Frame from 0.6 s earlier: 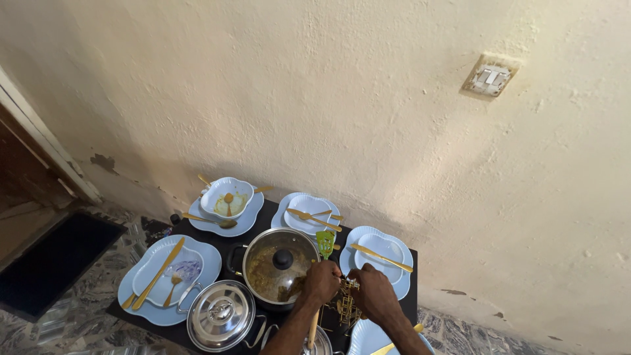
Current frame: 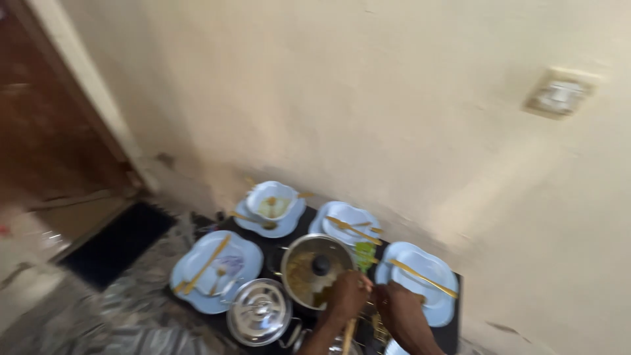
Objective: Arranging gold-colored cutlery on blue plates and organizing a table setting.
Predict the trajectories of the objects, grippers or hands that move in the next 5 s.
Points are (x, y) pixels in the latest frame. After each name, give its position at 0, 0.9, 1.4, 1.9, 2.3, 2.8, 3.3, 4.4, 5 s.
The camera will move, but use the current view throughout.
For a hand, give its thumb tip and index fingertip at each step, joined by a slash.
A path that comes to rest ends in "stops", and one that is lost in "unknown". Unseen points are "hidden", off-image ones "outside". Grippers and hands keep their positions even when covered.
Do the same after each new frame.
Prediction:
small gold spoon: (217, 279) (217, 279) (223, 266) (233, 249) (327, 237) (417, 273) hidden hidden hidden
left hand: (366, 286)/(366, 286) (220, 283)/(221, 285) (232, 278)/(232, 290) (236, 282)/(244, 294) (307, 255)/(303, 276) (372, 262)/(367, 283) (350, 290)/(357, 294) (349, 302)/(353, 300) (353, 313)/(355, 301)
right hand: (376, 305)/(373, 295) (295, 307)/(297, 303) (258, 296)/(259, 294) (264, 263)/(281, 233) (353, 238)/(349, 221) (437, 286)/(431, 270) (392, 309)/(394, 288) (367, 310)/(374, 305) (366, 310)/(378, 311)

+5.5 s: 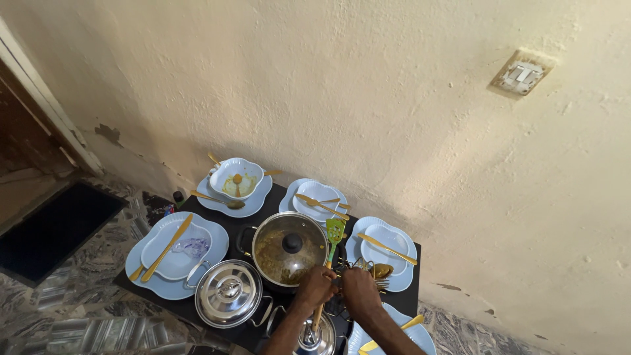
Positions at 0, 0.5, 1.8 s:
left hand: (335, 288)/(335, 278) (327, 280)/(333, 275) (350, 290)/(353, 288)
right hand: (347, 288)/(349, 288) (347, 290)/(344, 289) (388, 315)/(391, 302)

